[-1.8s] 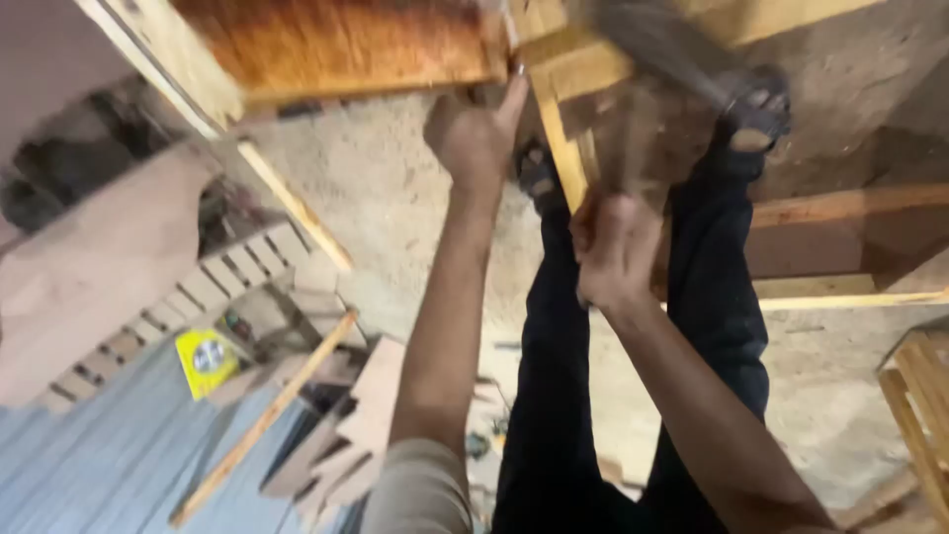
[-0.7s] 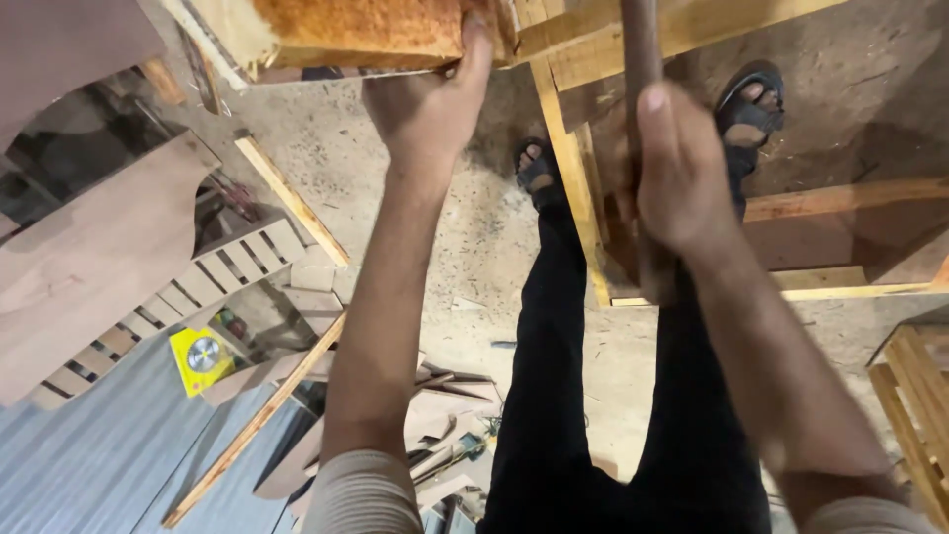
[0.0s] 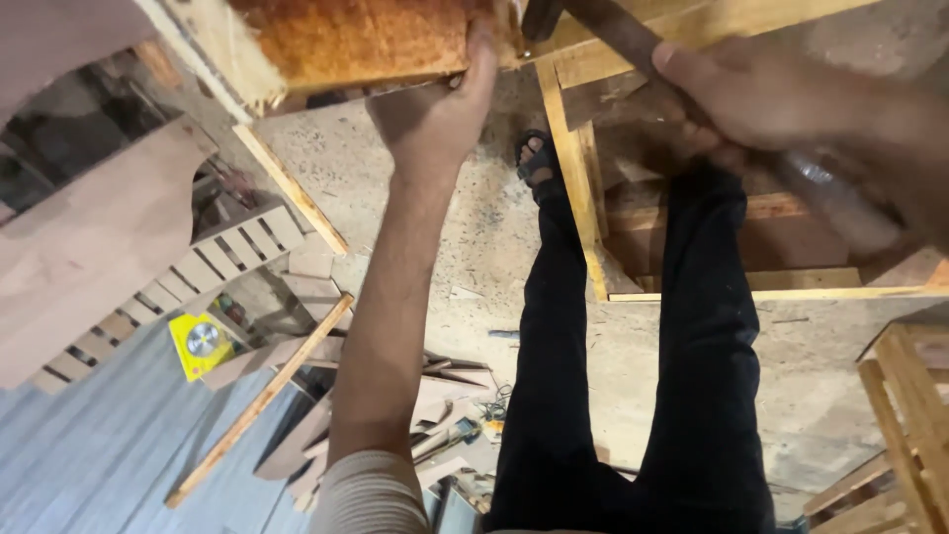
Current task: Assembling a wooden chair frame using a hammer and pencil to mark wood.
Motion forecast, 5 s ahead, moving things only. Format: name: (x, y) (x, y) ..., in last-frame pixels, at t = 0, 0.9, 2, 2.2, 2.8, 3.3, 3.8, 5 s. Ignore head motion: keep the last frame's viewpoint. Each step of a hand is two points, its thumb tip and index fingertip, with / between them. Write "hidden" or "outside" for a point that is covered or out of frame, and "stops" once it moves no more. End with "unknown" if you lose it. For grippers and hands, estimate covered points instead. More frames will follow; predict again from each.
wooden-handled hammer: (660, 59) (569, 151) (671, 115) (568, 152) (669, 232) (758, 259) (551, 234) (265, 115)
single nail: hidden hidden hidden hidden hidden hidden (531, 279) (441, 58)
left hand: (478, 34)/(439, 21) (480, 24)/(455, 17) (472, 29)/(450, 19) (470, 35)/(446, 28) (470, 132)/(490, 111) (617, 255)/(643, 186) (514, 247)/(553, 233) (424, 48)/(433, 33)
right hand: (670, 62)/(704, 119) (580, 201)/(576, 223) (587, 193)/(568, 226) (570, 194)/(551, 212) (656, 255)/(648, 275) (675, 310)/(694, 293) (522, 317)/(534, 299) (217, 187)/(282, 160)

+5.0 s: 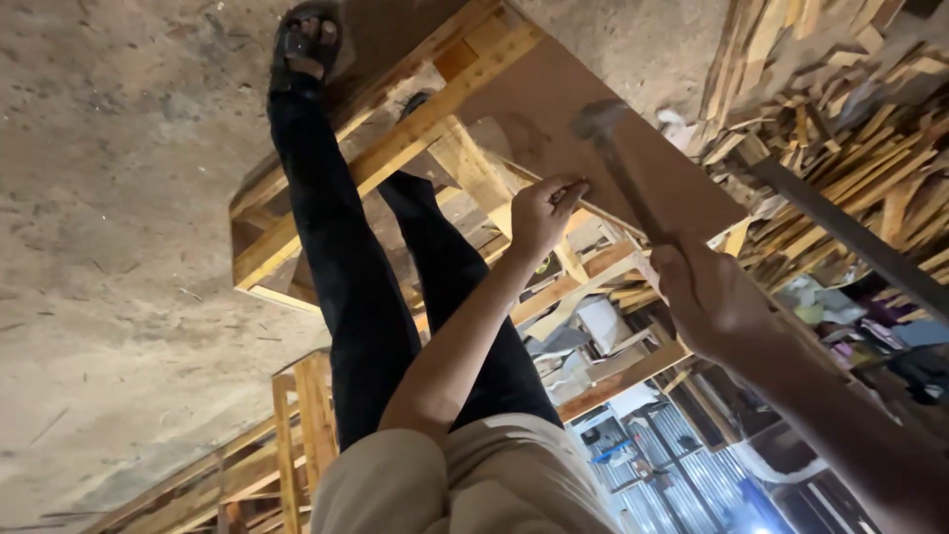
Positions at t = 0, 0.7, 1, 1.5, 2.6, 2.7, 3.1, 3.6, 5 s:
wooden-handled hammer: (635, 200) (745, 88) (720, 118) (650, 208) (710, 152) (647, 221) (643, 216) (539, 321) (336, 271)
left hand: (585, 187)/(581, 179) (556, 168)/(558, 198) (567, 168)/(568, 199) (574, 162)/(581, 190) (578, 153)/(583, 180) (582, 179)/(586, 173) (578, 134)/(581, 160) (486, 204)/(483, 207) (353, 252)/(347, 259)
right hand: (666, 250)/(659, 256) (763, 184)/(732, 229) (693, 246)/(694, 267) (682, 268)/(677, 260) (680, 215)/(669, 223) (641, 289)/(662, 248) (651, 239)/(653, 263) (542, 345)/(537, 360) (441, 310)/(444, 311)

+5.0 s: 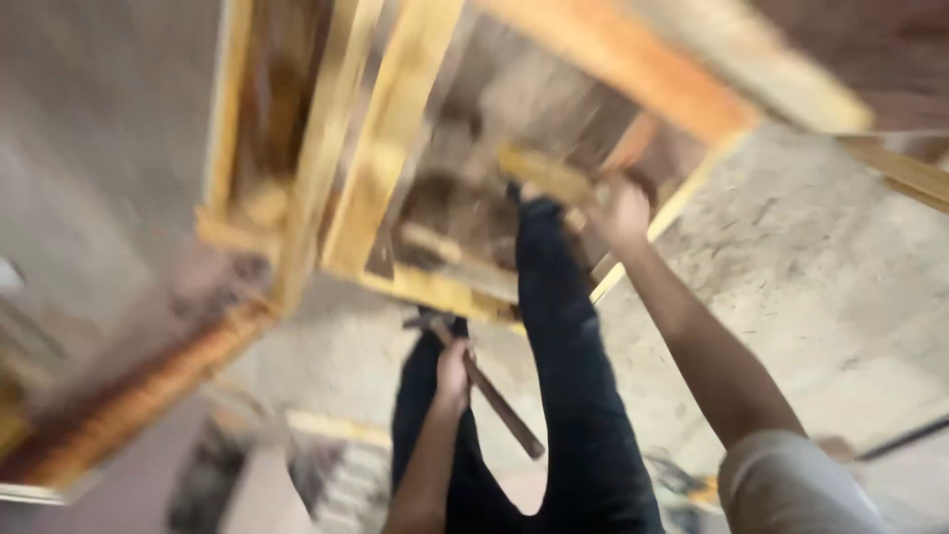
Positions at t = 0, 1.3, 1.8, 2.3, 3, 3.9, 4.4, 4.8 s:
wooden-handled hammer: (472, 371) (498, 431) outside outside hidden outside outside outside
bunch of nails: hidden hidden hidden (924, 531) outside outside outside outside
left hand: (466, 342)/(468, 352) (500, 396)/(502, 410) outside (850, 524)/(893, 528) outside outside outside outside

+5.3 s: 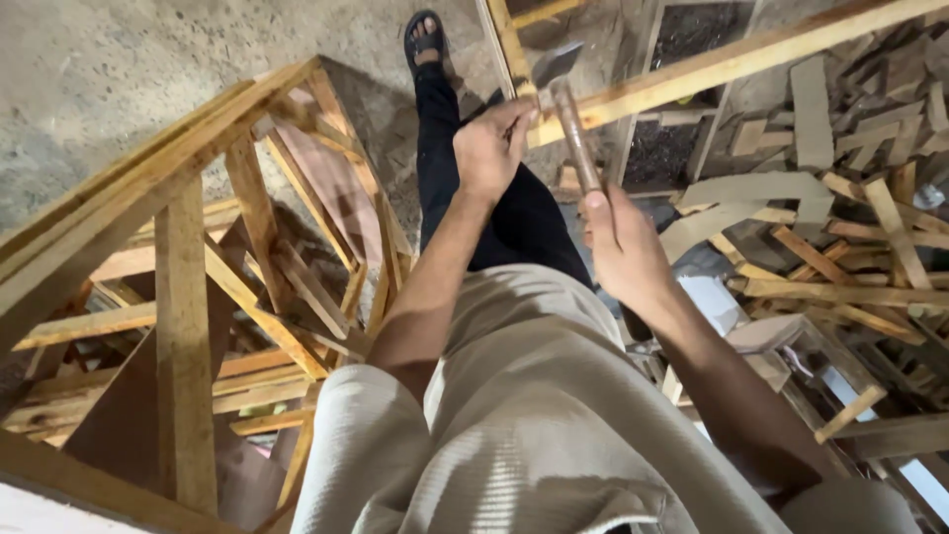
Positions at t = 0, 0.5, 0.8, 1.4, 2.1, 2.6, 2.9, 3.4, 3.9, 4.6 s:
wooden-handled hammer: (580, 148) (586, 181) (634, 140) (641, 141) (739, 165) (569, 179) (568, 202) (602, 88) outside outside
bunch of nails: hidden hidden hidden hidden hidden hidden hidden (542, 119) (527, 23) outside
left hand: (530, 111)/(528, 99) (532, 118)/(530, 107) (510, 90)/(512, 87) (538, 61)/(519, 80) (539, 51)/(525, 75) (540, 57)/(520, 75) (536, 64)/(518, 80) (546, 28)/(555, 68) outside outside
right hand: (597, 198)/(589, 207) (600, 215)/(591, 235) (646, 169)/(621, 200) (625, 191)/(607, 225) (638, 200)/(607, 221) (589, 211)/(585, 243) (581, 224)/(577, 240) (551, 127)/(559, 125) outside outside

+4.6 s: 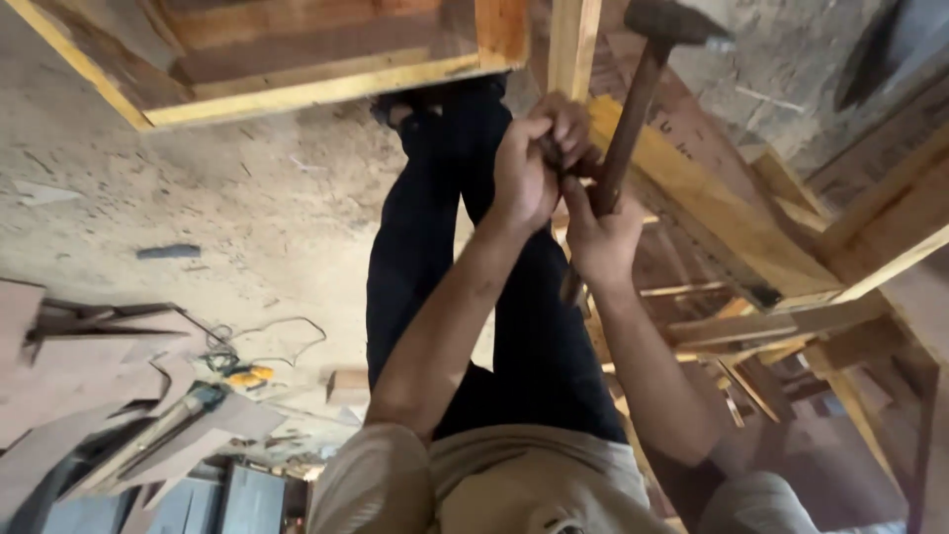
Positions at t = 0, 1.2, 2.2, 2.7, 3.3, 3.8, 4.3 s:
wooden-handled hammer: (626, 136) (661, 133) (635, 171) (657, 204) (743, 134) (722, 158) (700, 166)
single nail: hidden (580, 144) (605, 102) (598, 114) (595, 120) stops
left hand: (548, 121)/(555, 137) (555, 133)/(572, 125) (595, 112)/(598, 99) (583, 127)/(592, 113) (577, 144)/(594, 114) stops
right hand: (569, 181)/(575, 174) (599, 169)/(598, 176) (639, 228)/(613, 235) (622, 233)/(597, 254) (741, 119)/(750, 68) (712, 152)/(699, 126) (697, 163)/(679, 146)

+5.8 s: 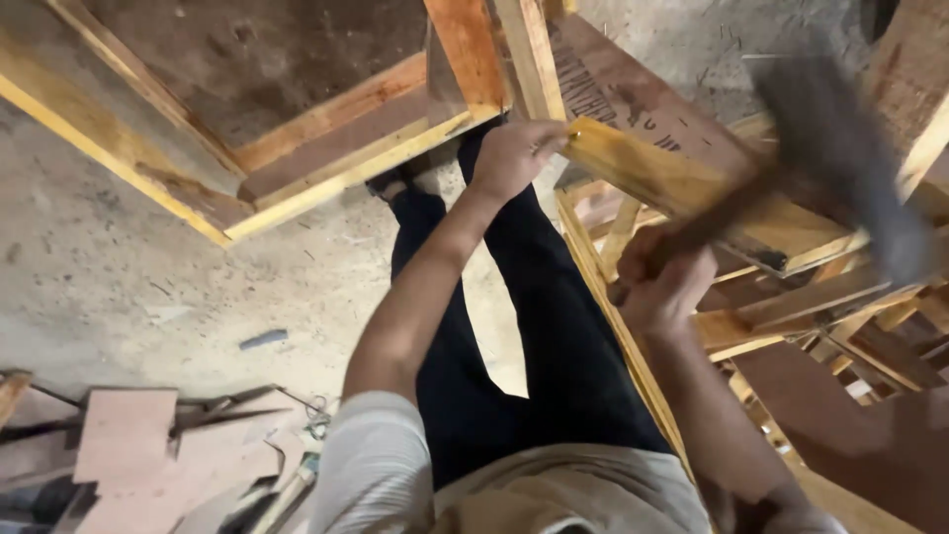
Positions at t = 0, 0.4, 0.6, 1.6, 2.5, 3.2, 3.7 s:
wooden-handled hammer: (734, 208) (701, 253) (661, 161) (636, 180) (523, 299) (547, 321) (544, 346)
bunch of nails: hidden hidden hidden hidden hidden (510, 286) (535, 311)
left hand: (556, 139)/(555, 123) (548, 35)/(526, 26) (555, 31)/(535, 16) (552, 44)/(534, 24) (478, 241)/(483, 255) (521, 267)/(524, 280) (550, 284)/(548, 300)
right hand: (666, 231)/(626, 253) (673, 265)/(635, 253) (616, 217)/(598, 246) (606, 227)/(588, 248) (502, 317)/(498, 319) (536, 313)/(528, 316) (527, 332)/(525, 336)

